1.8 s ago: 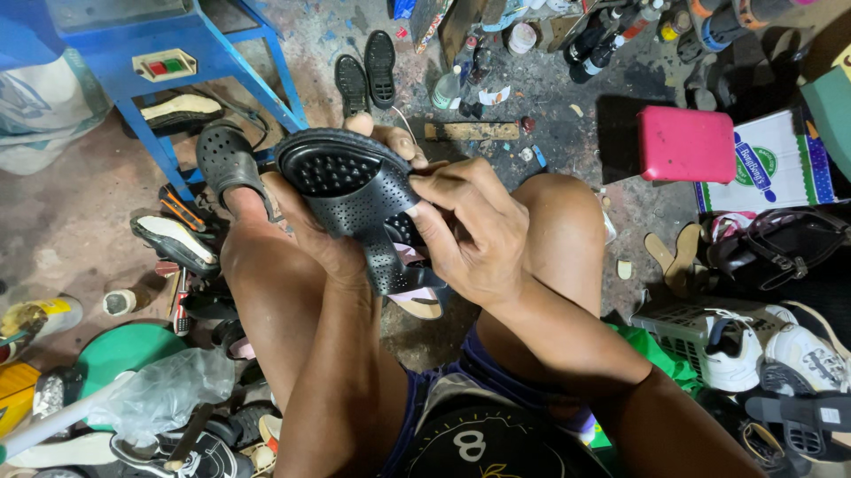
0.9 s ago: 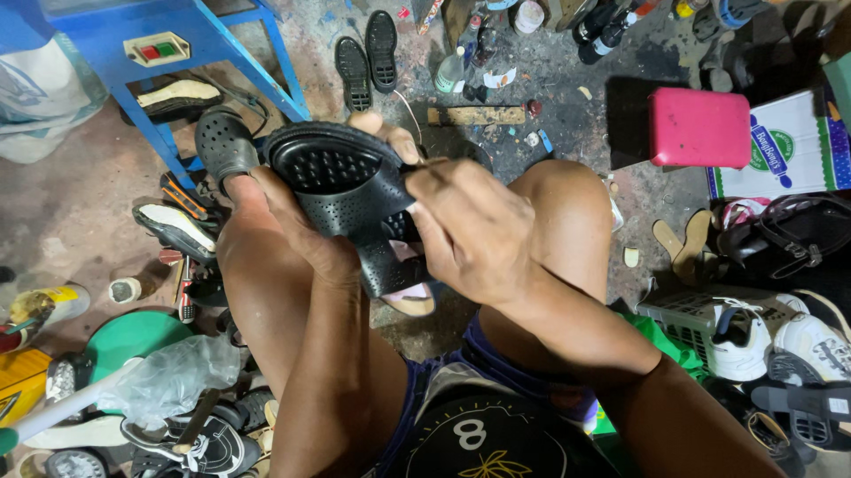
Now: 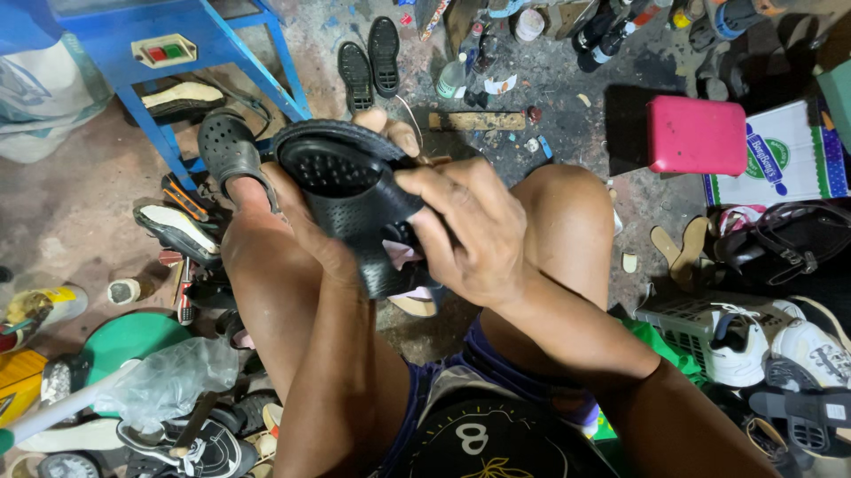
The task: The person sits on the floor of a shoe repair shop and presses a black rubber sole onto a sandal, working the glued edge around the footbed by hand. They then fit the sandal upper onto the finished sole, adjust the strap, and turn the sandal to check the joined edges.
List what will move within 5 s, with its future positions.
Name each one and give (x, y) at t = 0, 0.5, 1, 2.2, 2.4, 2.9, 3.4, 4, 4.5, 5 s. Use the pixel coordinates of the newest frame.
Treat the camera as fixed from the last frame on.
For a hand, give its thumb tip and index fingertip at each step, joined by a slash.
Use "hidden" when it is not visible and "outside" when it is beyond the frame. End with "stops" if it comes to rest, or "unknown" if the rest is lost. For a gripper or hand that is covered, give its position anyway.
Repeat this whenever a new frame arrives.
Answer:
black perforated sandal with pink tag: (366, 207) (369, 213) (373, 203) (388, 200) (390, 200) (397, 209) (395, 215) (418, 212) (434, 197) (441, 171)
black rubber sole: (388, 149) (393, 153) (392, 138) (407, 141) (415, 143) (433, 161) (435, 168) (454, 176) (473, 163) (474, 150)
left hand: (256, 173)/(372, 127) (258, 178)/(370, 134) (276, 173)/(376, 121) (285, 147)/(373, 114) (289, 143)/(382, 121) (312, 146)/(429, 144) (311, 151)/(394, 132) (336, 136)/(415, 137) (377, 120)/(438, 128) (410, 101)/(444, 105)
right hand: (415, 200)/(411, 170) (425, 200)/(411, 172) (414, 211)/(415, 141) (448, 179)/(417, 143) (439, 173)/(428, 142) (443, 186)/(459, 158) (448, 193)/(443, 175) (464, 199)/(466, 180) (474, 189)/(486, 168) (478, 174)/(488, 145)

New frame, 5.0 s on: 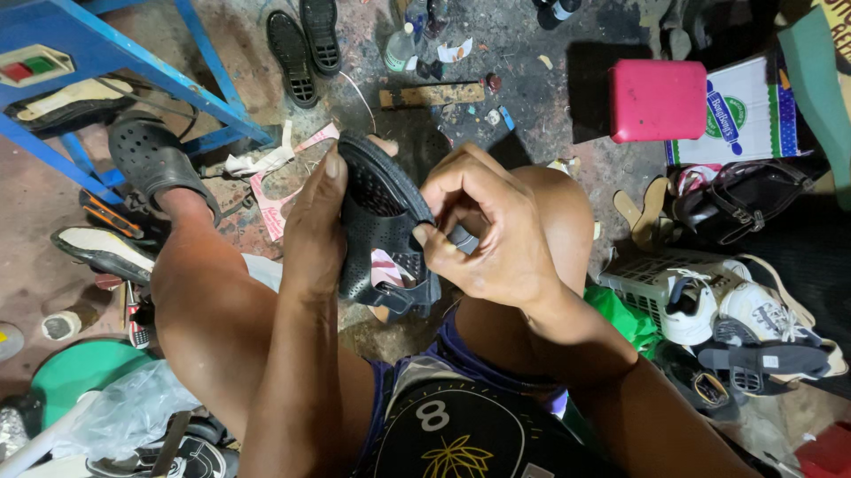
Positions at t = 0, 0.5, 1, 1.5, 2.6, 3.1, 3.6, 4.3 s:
black perforated sandal with pink tag: (380, 234) (373, 219) (353, 218) (347, 234) (376, 233) (337, 225) (321, 227) (336, 191)
black rubber sole: (416, 206) (407, 192) (386, 179) (381, 192) (401, 178) (373, 210) (358, 203) (311, 210)
left hand: (334, 160)/(380, 145) (398, 207)/(368, 149) (383, 205)/(337, 157) (374, 228)/(323, 165) (392, 203)/(348, 147) (321, 169)/(300, 132) (301, 173)/(275, 133) (219, 174)/(327, 133)
right hand: (423, 234)/(429, 207) (417, 222)/(419, 198) (407, 199)/(393, 183) (405, 211)/(397, 198) (414, 196)/(402, 182) (402, 219)/(388, 202) (372, 246)/(370, 234) (398, 195)/(363, 179)

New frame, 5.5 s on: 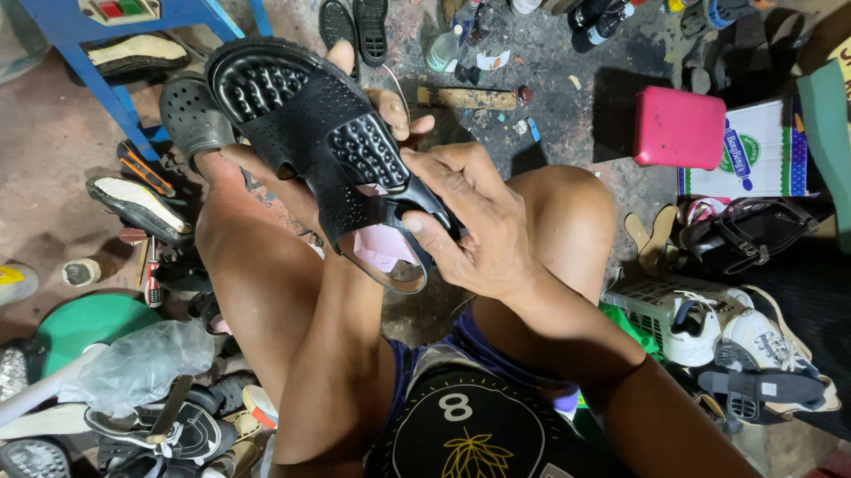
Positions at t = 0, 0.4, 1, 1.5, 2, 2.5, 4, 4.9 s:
black perforated sandal with pink tag: (332, 157) (321, 140) (303, 154) (293, 147) (287, 148) (281, 160) (258, 167) (353, 167)
black rubber sole: (382, 133) (309, 159) (302, 180) (277, 171) (330, 132) (331, 142) (325, 151) (341, 197)
left hand: (353, 166)/(304, 100) (260, 145)/(291, 86) (208, 152)/(281, 95) (181, 154)/(286, 71) (182, 158)/(287, 93) (160, 163)/(279, 82) (131, 177)/(259, 90) (156, 194)/(249, 54)
right hand: (405, 217)/(411, 157) (445, 199)/(409, 130) (401, 219)/(414, 193) (388, 250)/(404, 218) (399, 259)/(407, 209) (380, 261)/(401, 182) (419, 209)/(378, 184) (477, 174)/(444, 140)

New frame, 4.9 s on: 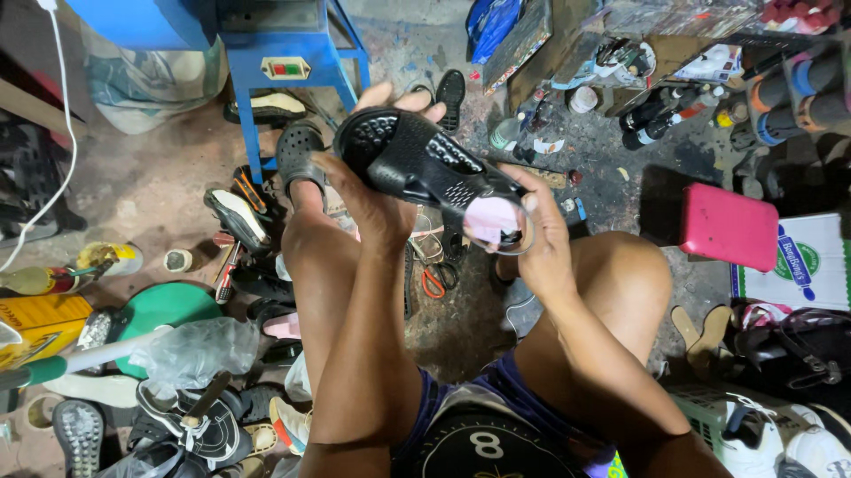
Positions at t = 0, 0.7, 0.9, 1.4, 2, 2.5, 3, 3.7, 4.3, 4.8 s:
black perforated sandal with pink tag: (432, 173) (435, 194) (440, 194) (435, 190) (428, 183) (459, 181) (488, 186) (500, 199) (481, 185) (507, 223)
black rubber sole: (419, 194) (456, 169) (461, 171) (423, 210) (451, 161) (480, 148) (501, 150) (511, 177) (504, 154) (518, 202)
left hand: (307, 157)/(382, 87) (325, 147)/(394, 113) (329, 148)/(393, 118) (321, 158)/(384, 122) (327, 152)/(370, 119) (380, 150)/(378, 124) (424, 169)/(426, 154) (425, 180)/(422, 160) (424, 161)/(412, 123) (497, 263)/(493, 184)
right hand: (526, 195)/(503, 170) (540, 229)/(510, 205) (539, 230)/(516, 199) (533, 221)/(524, 208) (525, 222)/(527, 202) (561, 213)/(555, 185) (581, 199)/(579, 161) (591, 206)/(607, 168) (581, 193)/(570, 180) (557, 197)/(540, 197)

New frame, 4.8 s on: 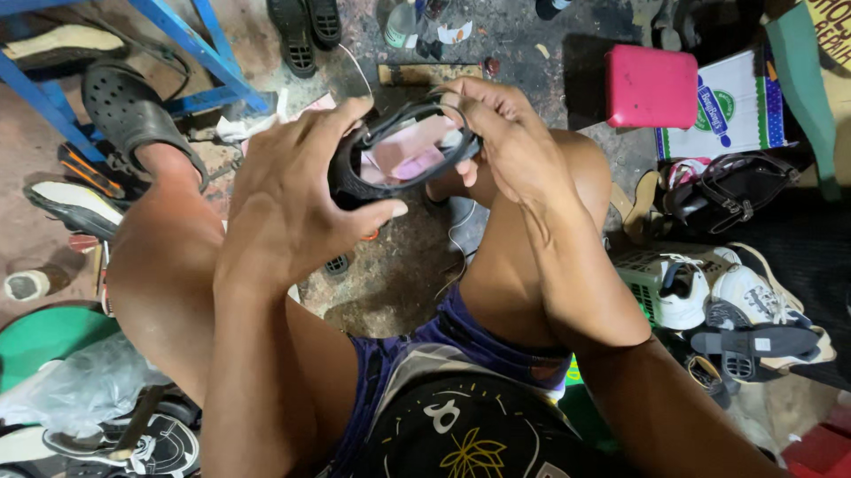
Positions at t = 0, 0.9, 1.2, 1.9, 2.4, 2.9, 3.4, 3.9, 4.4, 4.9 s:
black perforated sandal with pink tag: (399, 153) (379, 144) (384, 133) (421, 139) (429, 130) (393, 82) (402, 76) (390, 95) (390, 105) (360, 113)
black rubber sole: (406, 119) (410, 148) (416, 134) (381, 140) (388, 152) (351, 109) (350, 115) (359, 128) (357, 133) (321, 137)
left hand: (396, 211)/(361, 102) (416, 163)/(398, 113) (409, 148)/(392, 94) (371, 121)/(373, 91) (382, 140)/(390, 78) (367, 112)/(339, 60) (361, 114)/(331, 62) (362, 127)/(336, 60) (364, 142)/(337, 60) (288, 126)/(321, 81)
right hand: (457, 101)/(435, 106) (460, 68)/(424, 82) (438, 76)/(414, 61) (468, 57)/(431, 55) (469, 49)/(439, 56) (392, 170)/(414, 10) (396, 148)/(430, 3) (393, 157)/(409, 30) (394, 122)/(411, 55) (377, 159)/(408, 64)

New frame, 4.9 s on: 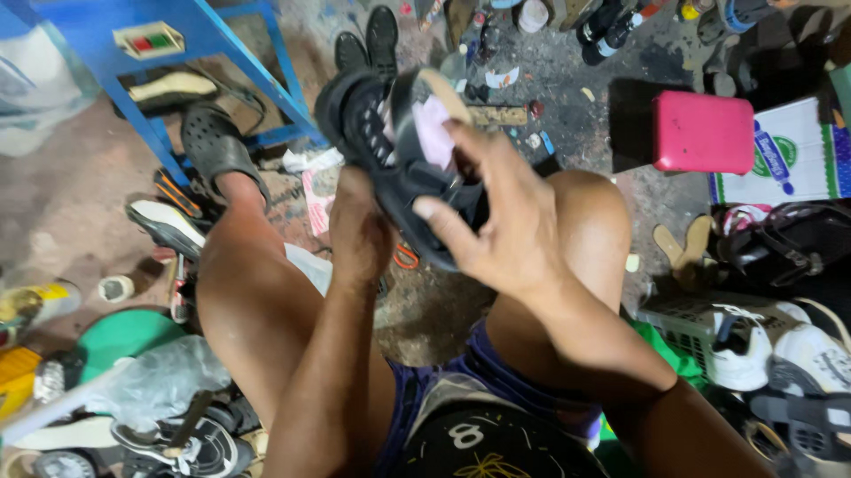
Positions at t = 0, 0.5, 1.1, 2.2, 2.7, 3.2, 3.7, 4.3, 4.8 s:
black perforated sandal with pink tag: (412, 162) (400, 169) (398, 169) (389, 164) (372, 170) (377, 170) (370, 162) (386, 165) (391, 162)
black rubber sole: (376, 179) (365, 182) (364, 189) (353, 181) (337, 181) (336, 182) (334, 185) (351, 183) (356, 176)
left hand: (351, 170)/(380, 132) (327, 167)/(375, 141) (304, 167)/(350, 119) (303, 149)/(354, 108) (340, 177)/(305, 146) (280, 159)/(340, 108) (277, 155)/(345, 100) (284, 165)/(348, 109) (318, 157)/(334, 127)
right hand: (424, 202)/(456, 126) (408, 214)/(430, 140) (412, 209)/(432, 140) (406, 221)/(421, 132) (406, 235)/(404, 150) (397, 225)/(417, 131) (378, 242)/(446, 103) (417, 214)/(437, 127) (406, 221)/(428, 125)

